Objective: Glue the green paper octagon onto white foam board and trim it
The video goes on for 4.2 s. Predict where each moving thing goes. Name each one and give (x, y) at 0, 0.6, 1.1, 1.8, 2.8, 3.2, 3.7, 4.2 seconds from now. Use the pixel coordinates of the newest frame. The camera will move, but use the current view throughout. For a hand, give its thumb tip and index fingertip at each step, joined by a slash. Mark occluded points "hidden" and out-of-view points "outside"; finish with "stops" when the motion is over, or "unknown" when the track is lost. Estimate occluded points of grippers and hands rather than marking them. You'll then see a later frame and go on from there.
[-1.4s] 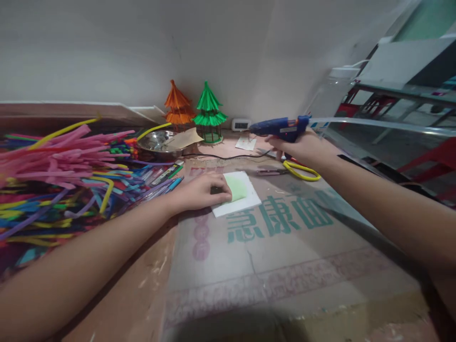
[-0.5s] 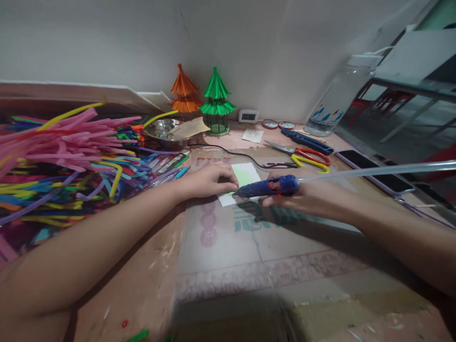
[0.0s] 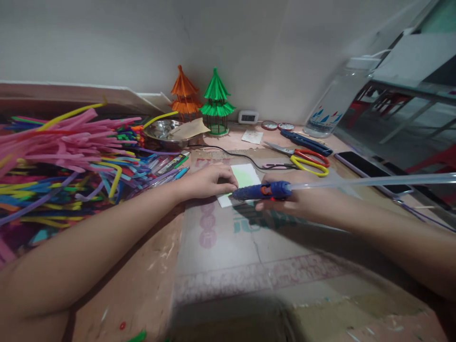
blue hot glue gun: (266, 191) (266, 191) (273, 187) (279, 177) (272, 182) (268, 184) (272, 182) (276, 179)
right hand: (254, 206)/(265, 199) (255, 204)/(265, 200) (262, 200)/(263, 192) (271, 191)/(270, 187) (262, 199)/(262, 189) (257, 200)/(264, 189) unknown

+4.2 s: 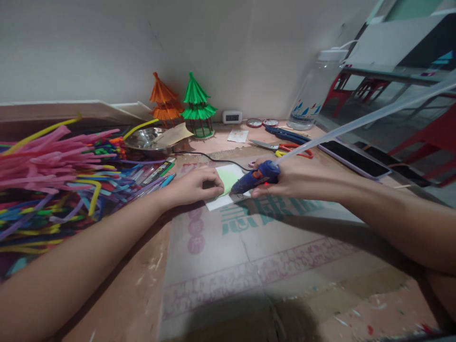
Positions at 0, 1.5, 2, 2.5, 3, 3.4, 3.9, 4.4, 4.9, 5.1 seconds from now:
blue hot glue gun: (258, 177) (263, 173) (258, 176) (255, 179) (259, 174) (268, 165) (252, 114) (253, 123) stops
right hand: (248, 194)/(248, 184) (256, 189)/(252, 178) (249, 195)/(249, 185) (247, 195)/(247, 185) (251, 191)/(251, 185) (261, 179)/(265, 177) (250, 126)/(255, 128) (266, 134)/(267, 134) (244, 190)/(229, 191) (241, 194)/(229, 196)

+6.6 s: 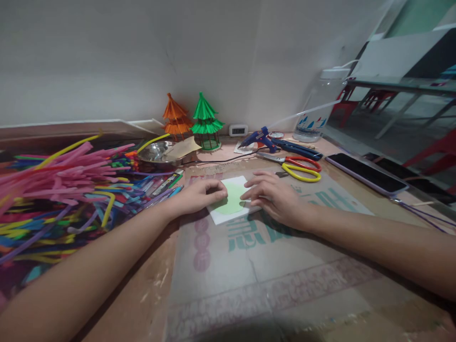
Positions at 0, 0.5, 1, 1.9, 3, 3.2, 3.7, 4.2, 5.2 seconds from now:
left hand: (230, 193)/(224, 199) (230, 219)/(228, 189) (225, 220)/(226, 195) (225, 220)/(228, 214) (224, 220)/(224, 218) (224, 219)/(225, 216) (223, 219)/(230, 211) (224, 219)/(223, 184) (224, 217)/(222, 189)
right hand: (250, 199)/(247, 201) (267, 173)/(262, 177) (257, 207)/(240, 208) (248, 212)/(241, 216) (252, 207)/(242, 212) (247, 207)/(244, 214) (251, 198)/(241, 200) (256, 197)/(244, 204) (273, 209)/(282, 218)

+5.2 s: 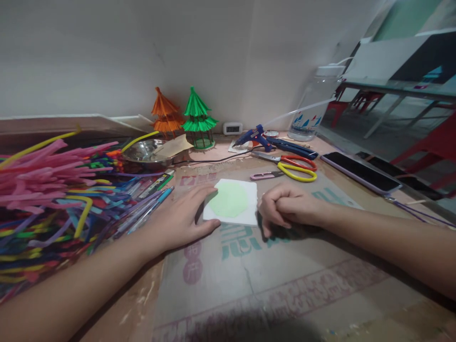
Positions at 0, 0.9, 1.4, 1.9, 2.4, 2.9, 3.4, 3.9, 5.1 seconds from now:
green paper octagon: (229, 200) (218, 191) (223, 201) (227, 201) stops
white foam board square: (232, 202) (221, 192) (225, 202) (227, 202) stops
left hand: (217, 220)/(216, 190) (213, 207)/(207, 185) (221, 223)/(215, 194) (219, 223)/(218, 221) (219, 224)/(219, 197) (217, 223)/(219, 200) (216, 222)/(219, 200) (218, 219)/(216, 179) (217, 219)/(229, 216)
right hand: (270, 211)/(279, 222) (292, 238)/(265, 244) (245, 207)/(226, 207) (240, 214)/(228, 217) (247, 196)/(246, 200) (249, 214)/(238, 217) (252, 202)/(243, 207) (247, 184)/(250, 192) (247, 207)/(231, 210)

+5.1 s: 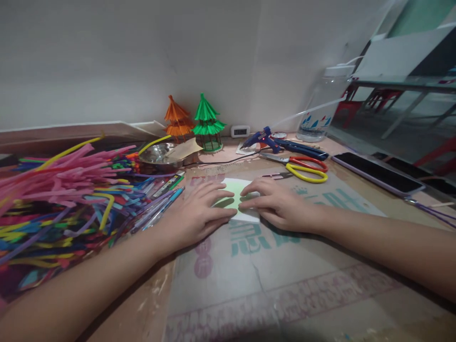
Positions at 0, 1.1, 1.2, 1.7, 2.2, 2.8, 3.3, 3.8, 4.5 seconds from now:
blue hot glue gun: (261, 137) (261, 137) (261, 137) (261, 137) (261, 137) (261, 137) (261, 137) (258, 138) (291, 168)
green paper octagon: (234, 197) (235, 203) (235, 208) (241, 209) (246, 208) (245, 207) (245, 207) (242, 205) (237, 205)
white foam board square: (237, 199) (238, 207) (238, 212) (243, 215) (247, 215) (246, 213) (247, 212) (245, 211) (240, 211)
left hand: (226, 218)/(237, 215) (222, 220)/(228, 205) (220, 222)/(227, 209) (244, 226)/(234, 211) (246, 221)/(233, 211) (246, 219)/(233, 209) (249, 218)/(234, 210) (242, 215)/(231, 209) (233, 213)/(231, 204)
right hand: (256, 206)/(240, 209) (253, 199)/(247, 198) (251, 207)/(246, 202) (258, 197)/(249, 196) (259, 195)/(248, 194) (259, 196)/(248, 196) (275, 158)/(273, 154) (258, 149)/(263, 142) (276, 186)/(272, 184)

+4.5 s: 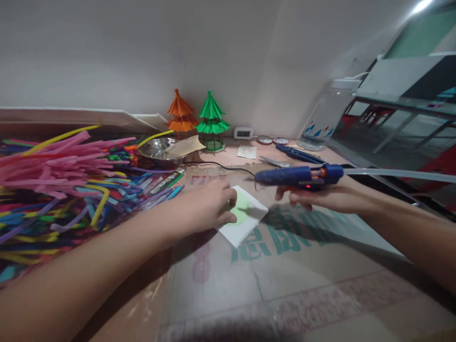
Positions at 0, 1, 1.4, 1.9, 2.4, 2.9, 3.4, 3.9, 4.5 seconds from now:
blue hot glue gun: (301, 177) (286, 211) (283, 213) (282, 214) (286, 210) (296, 143) (262, 141) stops
left hand: (233, 217)/(232, 208) (234, 218)/(231, 205) (234, 218)/(231, 205) (234, 217)/(231, 205) (233, 217)/(230, 205) (234, 217)/(230, 205) (233, 218)/(230, 207) (227, 214)/(229, 208) (236, 243)/(233, 215)
right hand: (282, 194)/(277, 190) (275, 233)/(286, 224) (274, 235)/(272, 229) (273, 238)/(269, 232) (275, 233)/(271, 224) (281, 158)/(280, 162) (259, 146)/(262, 152) (281, 170)/(274, 164) (273, 181)/(268, 181)

